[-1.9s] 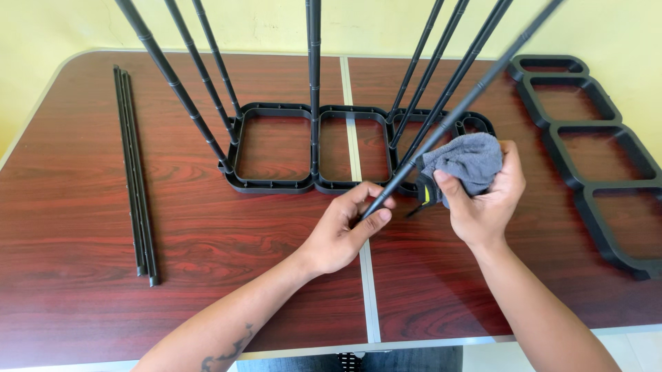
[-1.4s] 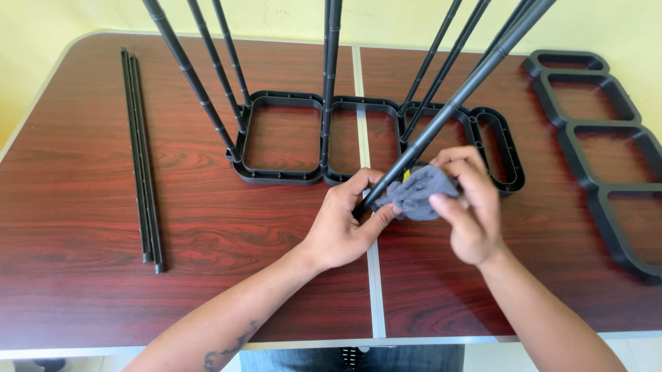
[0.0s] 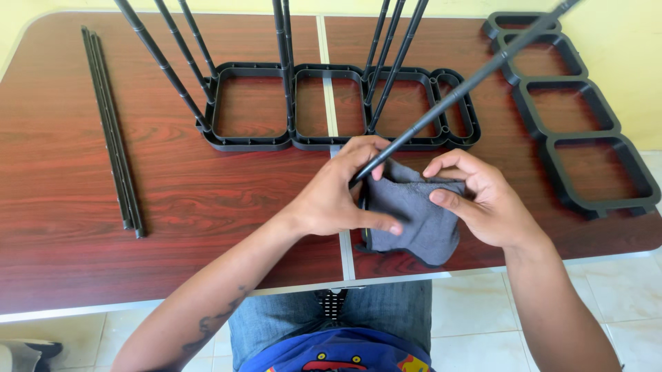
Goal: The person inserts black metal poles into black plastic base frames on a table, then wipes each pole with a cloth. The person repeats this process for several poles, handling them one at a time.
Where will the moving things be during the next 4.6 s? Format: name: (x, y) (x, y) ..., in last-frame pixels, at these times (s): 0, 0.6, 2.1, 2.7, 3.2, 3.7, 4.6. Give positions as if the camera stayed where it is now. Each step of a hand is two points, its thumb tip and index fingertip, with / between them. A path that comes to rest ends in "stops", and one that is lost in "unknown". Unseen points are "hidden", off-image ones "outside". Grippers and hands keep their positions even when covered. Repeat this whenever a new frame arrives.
black metal pole: (445, 104) (460, 106) (455, 89) (457, 96) (457, 100) (443, 116) (441, 124)
gray and yellow cloth: (412, 215) (432, 188) (446, 125) (456, 121) (422, 144) (475, 115) (472, 113)
left hand: (396, 227)/(376, 178) (395, 182)/(382, 179) (375, 165)/(379, 166) (371, 168)/(367, 167) (370, 170)/(371, 154) (357, 164)/(372, 135) (384, 169)/(373, 187)
right hand: (432, 195)/(430, 176) (453, 179)/(472, 167) (420, 130)/(419, 121) (424, 120)/(432, 111) (394, 148)/(392, 142) (449, 109)/(459, 99) (445, 107)/(456, 96)

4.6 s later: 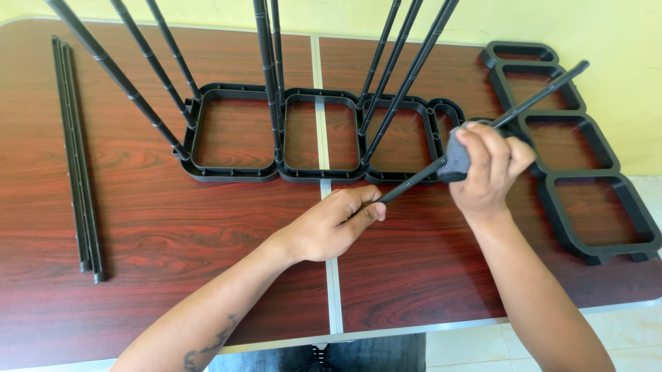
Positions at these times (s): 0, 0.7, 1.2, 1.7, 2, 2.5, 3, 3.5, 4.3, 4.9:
black metal pole: (445, 160) (434, 121) (464, 141) (462, 171) (447, 151) (456, 158) (456, 154) (466, 169) (438, 185) (412, 177)
gray and yellow cloth: (474, 149) (411, 170) (413, 180) (499, 137) (435, 148) (451, 156) (459, 146) (528, 130) (504, 130) (417, 169)
left hand: (386, 206)/(374, 223) (384, 198)/(380, 202) (401, 218)/(395, 206) (400, 226)/(393, 216) (395, 210)/(386, 207) (402, 219)/(394, 209) (397, 215)/(389, 203) (397, 217)/(383, 214) (390, 214)/(387, 243) (388, 207)/(386, 227)
right hand: (447, 141)/(459, 132) (392, 181)/(403, 159) (425, 174)/(423, 159) (512, 123)/(528, 106) (482, 165)/(465, 123) (454, 148)/(483, 124) (473, 133)/(453, 129) (547, 119)/(522, 113) (524, 119)/(501, 113) (426, 159)/(411, 158)

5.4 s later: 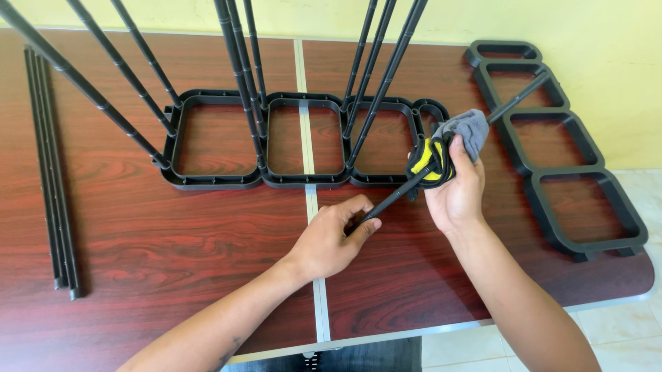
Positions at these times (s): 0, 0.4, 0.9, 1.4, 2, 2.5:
black metal pole: (419, 178) (413, 162) (419, 166) (452, 154) (462, 147) (455, 146)
gray and yellow cloth: (447, 148) (399, 174) (442, 148) (463, 144) (432, 160) (405, 179)
left hand: (378, 221)/(367, 227) (365, 204)/(359, 210) (364, 202)/(358, 195) (364, 199)/(362, 189) (370, 205)/(370, 218) (364, 207)/(355, 231)
right hand: (456, 136)/(437, 131) (406, 165)/(392, 159) (457, 138)/(444, 131) (478, 137)/(464, 127) (440, 150)/(429, 144) (411, 170)/(401, 164)

